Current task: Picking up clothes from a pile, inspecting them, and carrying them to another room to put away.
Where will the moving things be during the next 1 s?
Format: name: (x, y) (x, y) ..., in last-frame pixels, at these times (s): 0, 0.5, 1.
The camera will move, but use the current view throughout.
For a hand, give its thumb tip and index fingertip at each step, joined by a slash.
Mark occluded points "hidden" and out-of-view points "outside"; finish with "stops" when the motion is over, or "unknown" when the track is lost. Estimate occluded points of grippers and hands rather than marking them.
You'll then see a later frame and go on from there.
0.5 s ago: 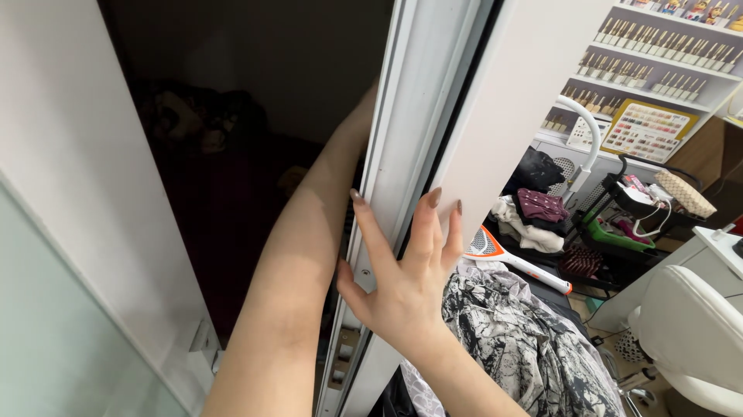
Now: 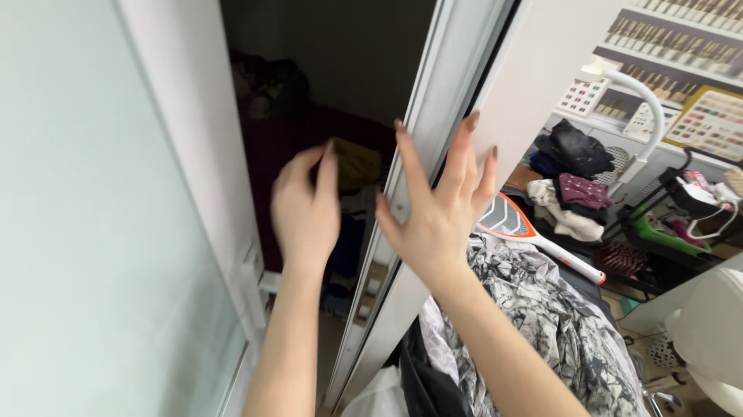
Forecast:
white door with frosted glass panel: (122, 220) (123, 282) (182, 410)
left hand: (327, 155)/(328, 150) (319, 324)/(283, 305) (335, 362)/(303, 323)
right hand: (384, 181)/(399, 131) (387, 315)/(407, 258) outside/(465, 377)

